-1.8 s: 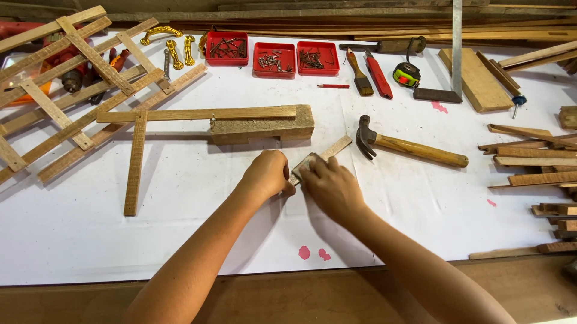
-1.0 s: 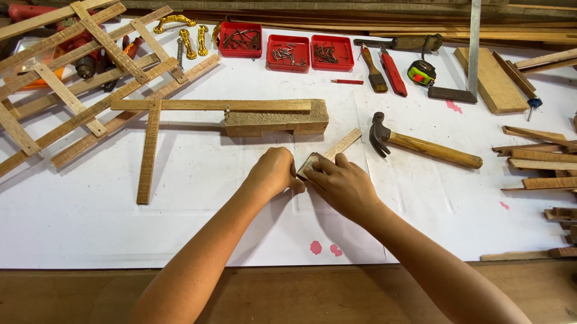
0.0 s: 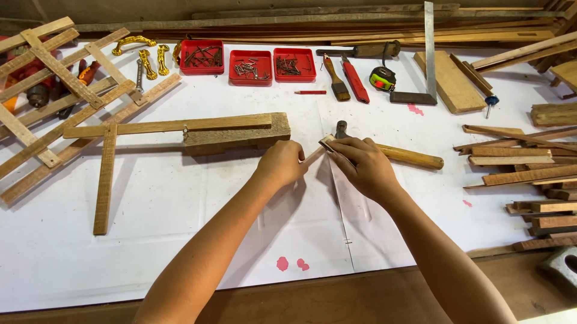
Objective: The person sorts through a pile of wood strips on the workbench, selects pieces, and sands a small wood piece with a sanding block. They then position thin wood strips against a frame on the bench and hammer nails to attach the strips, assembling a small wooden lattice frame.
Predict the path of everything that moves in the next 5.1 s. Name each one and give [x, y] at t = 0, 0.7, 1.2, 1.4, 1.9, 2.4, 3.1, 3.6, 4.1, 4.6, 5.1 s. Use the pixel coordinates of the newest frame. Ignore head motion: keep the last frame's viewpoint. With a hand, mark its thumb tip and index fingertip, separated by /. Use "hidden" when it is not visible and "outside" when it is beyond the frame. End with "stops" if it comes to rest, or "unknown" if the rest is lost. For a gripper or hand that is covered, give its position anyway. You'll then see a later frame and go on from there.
folded brown sandpaper: [329, 144] [315, 150] [314, 151] [319, 150] [322, 150] [311, 160] [307, 158] [277, 173] [274, 176] [260, 168] [259, 175]
short thin wood strip: [316, 156] [305, 164] [303, 163] [305, 163] [307, 164] [291, 173] [287, 174] [300, 179] [292, 196] [284, 178] [269, 179]
left hand: [302, 167]/[301, 161] [296, 183]/[290, 173] [296, 183]/[286, 176] [298, 184]/[287, 177] [299, 184]/[288, 178] [269, 199]/[265, 181] [261, 194]/[259, 187] [256, 193]/[255, 186] [243, 178]/[248, 180] [285, 203]/[283, 194] [260, 193]/[260, 167]
right hand: [332, 156]/[328, 144] [317, 164]/[313, 153] [315, 165]/[313, 154] [316, 163]/[315, 152] [320, 163]/[319, 153] [310, 173]/[308, 163] [308, 172]/[306, 163] [278, 189]/[276, 179] [278, 188]/[277, 177] [270, 180]/[262, 171] [270, 188]/[259, 177]

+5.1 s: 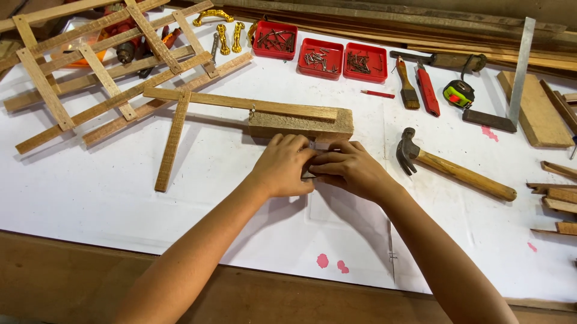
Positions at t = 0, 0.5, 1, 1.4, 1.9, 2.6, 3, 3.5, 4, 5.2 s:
folded brown sandpaper: [311, 168] [329, 161] [301, 160] [309, 160] [281, 159] [288, 162] [309, 163] [275, 162] [367, 154] [466, 137]
short thin wood strip: [320, 175] [326, 167] [330, 172] [330, 171] [316, 168] [320, 168] [333, 170] [310, 169] [353, 176] [353, 176]
left hand: [308, 186]/[313, 159] [328, 178]/[332, 175] [302, 175]/[306, 173] [311, 178]/[315, 177] [287, 176]/[293, 168] [291, 178]/[299, 169] [309, 179]/[316, 174] [277, 180]/[285, 173] [373, 168]/[376, 145] [469, 124]/[477, 106]
right hand: [320, 184]/[312, 170] [359, 185]/[360, 165] [359, 183]/[356, 175] [342, 179]/[341, 171] [344, 181]/[339, 172] [345, 180]/[342, 172] [344, 181]/[341, 173] [343, 181]/[341, 176] [396, 164]/[394, 157] [498, 135]/[509, 138]

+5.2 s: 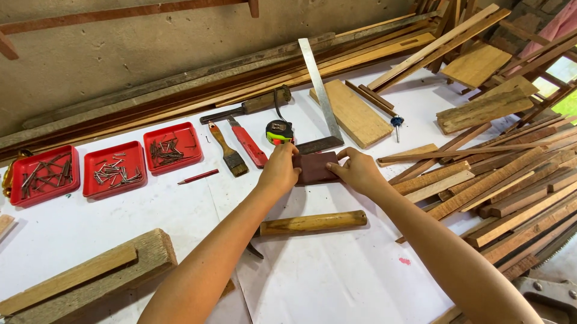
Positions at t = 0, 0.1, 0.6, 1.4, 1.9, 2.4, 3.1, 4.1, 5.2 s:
short thin wood strip: [228, 287] [228, 287] [228, 287] [199, 289] [178, 266] [134, 244] [152, 234] [172, 282] [170, 286]
left hand: [299, 170]/[295, 152] [299, 172]/[295, 154] [281, 188]/[283, 186] outside outside/[130, 314] [46, 302]/[52, 261] [75, 288]/[66, 258] [81, 278]/[81, 264] [79, 283]/[74, 255]
right hand: [328, 167]/[340, 163] [327, 169]/[342, 161] [306, 187]/[318, 173] outside [156, 317]/[149, 301] [108, 286]/[100, 262] [129, 272]/[132, 245] outside/[95, 279] [110, 275]/[89, 269]

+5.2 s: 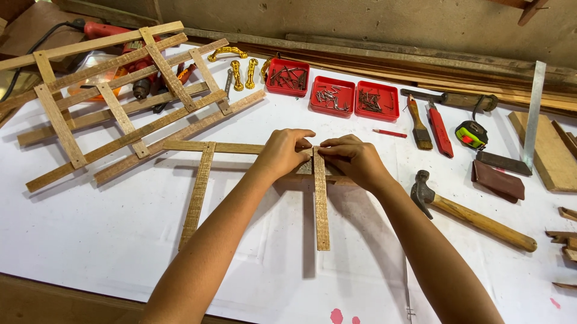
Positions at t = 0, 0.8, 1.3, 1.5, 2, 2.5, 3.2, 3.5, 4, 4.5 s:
short thin wood strip: [321, 199] [322, 200] [319, 200] [316, 199] [315, 197] [294, 202] stops
left hand: [309, 156]/[314, 136] [314, 156]/[317, 148] [311, 156]/[313, 149] [312, 156]/[313, 151] [314, 158]/[314, 153] [349, 178]/[350, 172] [382, 103]/[381, 99] [372, 89]/[371, 87] [356, 96]/[356, 89] [356, 94]/[358, 93]
right hand: [327, 163]/[320, 151] [327, 162]/[321, 151] [326, 161]/[319, 151] [332, 154]/[326, 144] [334, 158]/[328, 149] [373, 187]/[370, 176] [411, 107]/[408, 97] [398, 88]/[394, 79] [368, 100]/[366, 84] [373, 92]/[371, 88]

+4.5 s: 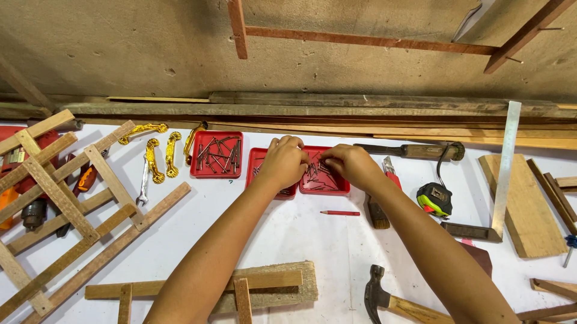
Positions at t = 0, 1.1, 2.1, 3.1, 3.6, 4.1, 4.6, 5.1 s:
left hand: [305, 168]/[308, 165] [304, 167]/[311, 166] [300, 174]/[307, 160] [307, 178]/[309, 175] [309, 181]/[305, 174] [306, 182]/[306, 178] [307, 185]/[307, 184] [312, 202]/[313, 199]
right hand: [326, 163]/[324, 156] [342, 173]/[333, 173] [351, 175]/[331, 169] [350, 180]/[335, 178] [344, 182]/[331, 174] [320, 190]/[324, 186] [324, 185]/[322, 181] [324, 204]/[328, 199]

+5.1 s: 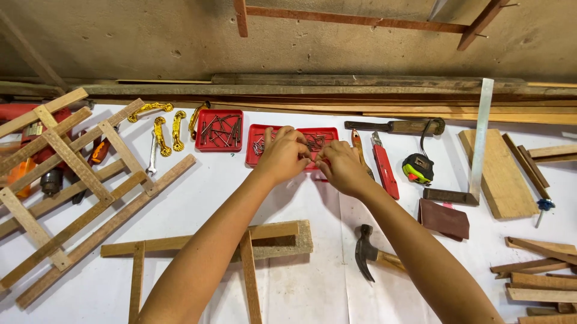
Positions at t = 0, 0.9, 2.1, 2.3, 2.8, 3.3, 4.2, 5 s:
short thin wood strip: [251, 281] [251, 281] [266, 269] [266, 267] [267, 266] [265, 266] [266, 271] [271, 272]
T-shaped frame of two joined wood strips: [194, 240] [194, 240] [186, 230] stops
small metal nail: [315, 162] [264, 232] [253, 235] [253, 238] [255, 238] [254, 239] [256, 249] [246, 239]
left hand: [306, 163]/[307, 160] [261, 242]/[263, 231] [248, 228]/[251, 221] [247, 231]/[247, 223] [249, 228]/[248, 223] [248, 229]/[247, 225] stops
right hand: [317, 164]/[321, 160] [266, 254]/[266, 235] [259, 235]/[258, 225] [260, 235]/[259, 226] [259, 237]/[258, 229] [260, 235]/[262, 220] [262, 248]/[258, 241] [250, 242]/[251, 232]

